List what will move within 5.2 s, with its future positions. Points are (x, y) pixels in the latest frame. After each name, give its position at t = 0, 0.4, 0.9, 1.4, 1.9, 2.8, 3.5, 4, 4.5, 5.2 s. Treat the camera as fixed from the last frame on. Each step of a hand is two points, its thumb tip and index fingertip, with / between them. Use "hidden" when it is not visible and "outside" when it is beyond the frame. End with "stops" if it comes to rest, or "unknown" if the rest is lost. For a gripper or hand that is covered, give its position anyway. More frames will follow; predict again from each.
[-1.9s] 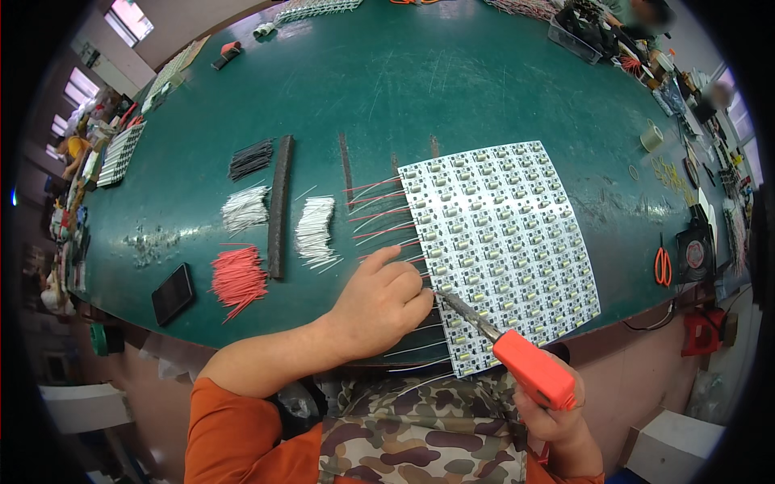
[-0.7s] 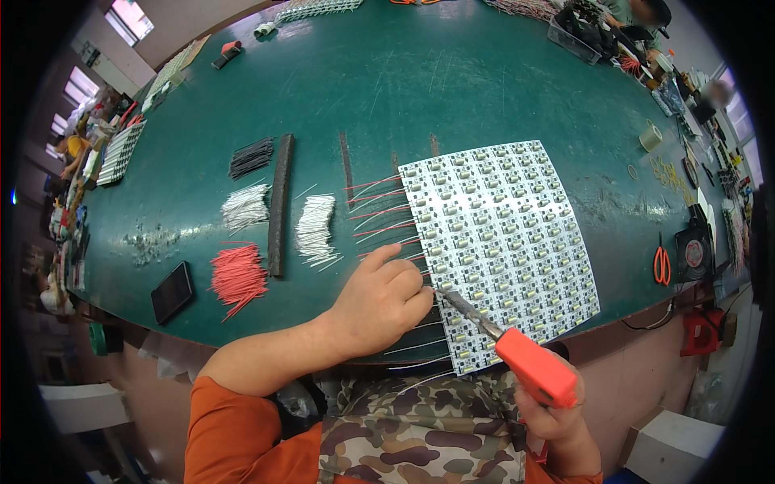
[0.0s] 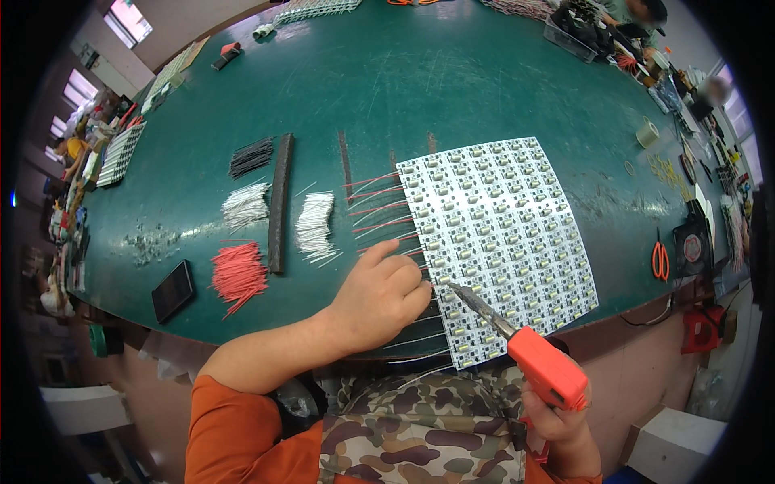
orange soldering gun: (545, 365) (547, 374) (533, 376) (531, 375) (551, 379) (572, 359) stops
small bunch of red wires: hidden hidden hidden hidden hidden hidden hidden hidden (246, 246) (220, 255)
left hand: (420, 297)/(424, 291) (418, 307)/(428, 302) (422, 313)/(429, 308) (423, 310)/(429, 307) (423, 313)/(431, 308) (231, 247)/(232, 239) (232, 252)/(233, 250) (240, 247)/(245, 237) (241, 250)/(245, 244) (237, 245)/(241, 231)
right hand: (522, 396)/(548, 351) (522, 407)/(547, 365) (514, 406)/(538, 367) (514, 405)/(536, 366) (525, 407)/(547, 372) (543, 387)/(561, 352) (541, 399)/(560, 364) (551, 387)/(566, 359) stops

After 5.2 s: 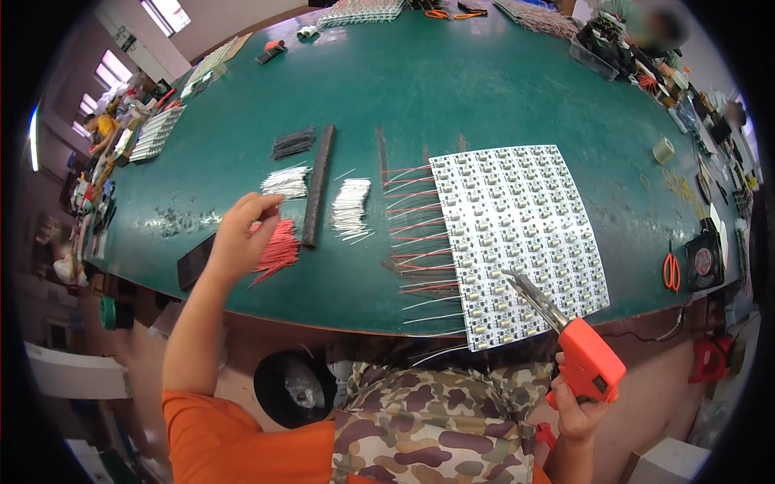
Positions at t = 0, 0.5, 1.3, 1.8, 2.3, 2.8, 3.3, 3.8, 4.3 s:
orange soldering gun: (589, 356) (590, 355) (590, 359) (585, 365) (566, 380) (559, 382) (549, 379) (546, 380) (559, 384)
small bunch of red wires: (258, 225) (350, 260) (396, 276) (432, 288) (458, 304) stops
left hand: (276, 218)/(282, 206) (345, 251)/(346, 245) (338, 266)/(336, 261) (413, 296)/(421, 283) (439, 311)/(451, 301) (447, 314)/(456, 304) stops
right hand: (558, 387)/(577, 356) (562, 389)/(582, 352) (561, 392)/(579, 359) (554, 399)/(576, 363) (540, 408)/(546, 387) (532, 412)/(552, 379) (525, 408)/(546, 372) (524, 408)/(548, 371) (531, 411)/(557, 373)

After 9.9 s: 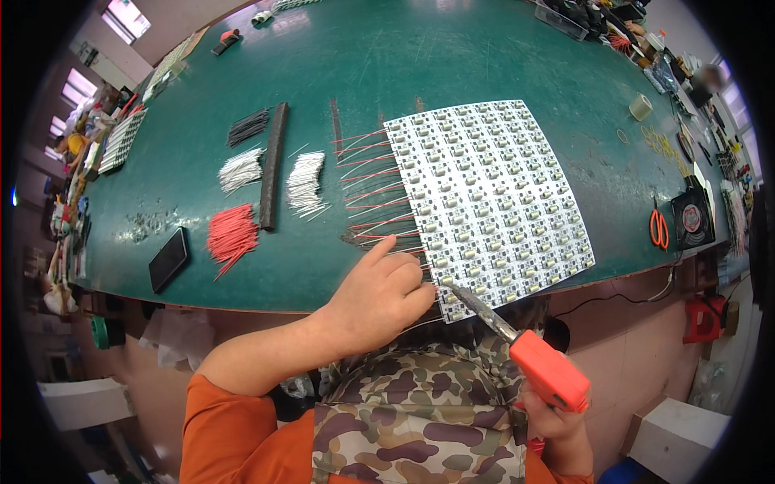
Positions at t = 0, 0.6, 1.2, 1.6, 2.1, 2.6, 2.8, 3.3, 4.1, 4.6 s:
orange soldering gun: (547, 368) (549, 368) (552, 370) (549, 382) (537, 379) (535, 380) (541, 383) (547, 384) (549, 387) (543, 395)
small bunch of red wires: (435, 289) (435, 289) (435, 289) (439, 305) (439, 305) (440, 306) (439, 306) (438, 305) (437, 304) (444, 321)
left hand: (418, 300)/(426, 292) (417, 299)/(428, 291) (417, 298)/(426, 291) (419, 313)/(431, 305) (422, 312)/(431, 308) (424, 313)/(431, 308) (423, 313)/(431, 308) (424, 315)/(428, 308) (420, 312)/(430, 303) (429, 328)/(438, 323)
right hand: (517, 399)/(542, 361) (520, 399)/(549, 358) (524, 400)/(551, 360) (520, 408)/(542, 374) (516, 401)/(539, 370) (513, 404)/(539, 369) (516, 405)/(541, 371) (517, 411)/(539, 377) (518, 415)/(539, 383) (518, 415)/(534, 391)

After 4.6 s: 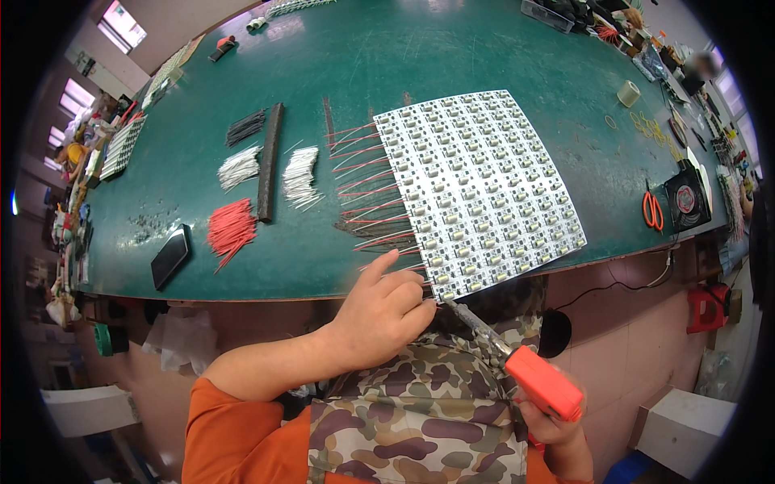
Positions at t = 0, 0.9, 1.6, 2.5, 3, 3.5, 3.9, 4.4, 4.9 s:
orange soldering gun: (541, 381) (535, 379) (541, 381) (552, 379) (556, 378) (559, 374) (576, 354) (589, 298) (614, 276)
small bunch of red wires: (436, 306) (436, 305) (435, 305) (434, 304) (433, 304) (436, 305) (397, 309) (230, 218) hidden
right hand: (517, 403)/(531, 378) (513, 399)/(531, 370) (528, 393)/(527, 382) (531, 398)/(534, 384) (526, 405)/(537, 383) (529, 400)/(544, 374) (551, 384)/(558, 358) (556, 331)/(579, 290) (582, 311)/(604, 274)

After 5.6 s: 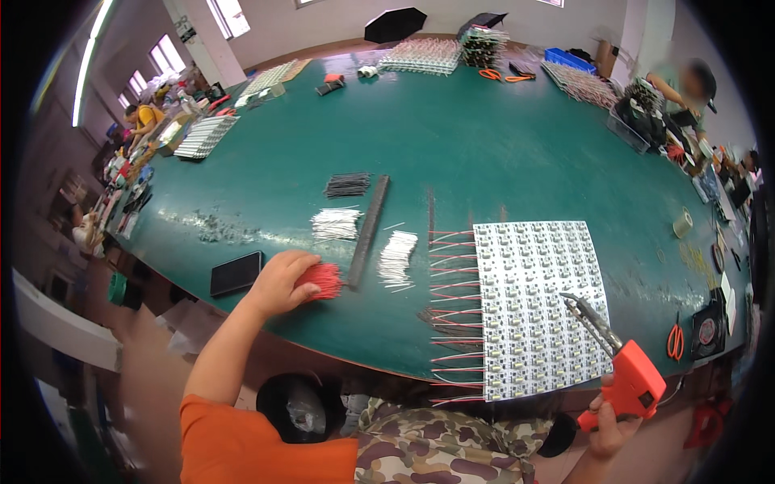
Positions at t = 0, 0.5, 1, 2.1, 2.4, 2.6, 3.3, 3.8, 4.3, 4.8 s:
orange soldering gun: (633, 378) (641, 350) (632, 333) (632, 340) (631, 339) (629, 339) (632, 336) (634, 333) (633, 334) (633, 339)
left hand: (321, 286)/(318, 258) (345, 181)/(348, 168) (345, 185)/(347, 184) (346, 183)/(351, 178) (342, 180)/(352, 172) (342, 180)/(350, 177) (339, 183)/(348, 180) (340, 182)/(346, 179) (339, 182)/(343, 177) (342, 181)/(341, 182)
right hand: (603, 407)/(626, 375) (614, 375)/(632, 346) (607, 360)/(623, 332) stops

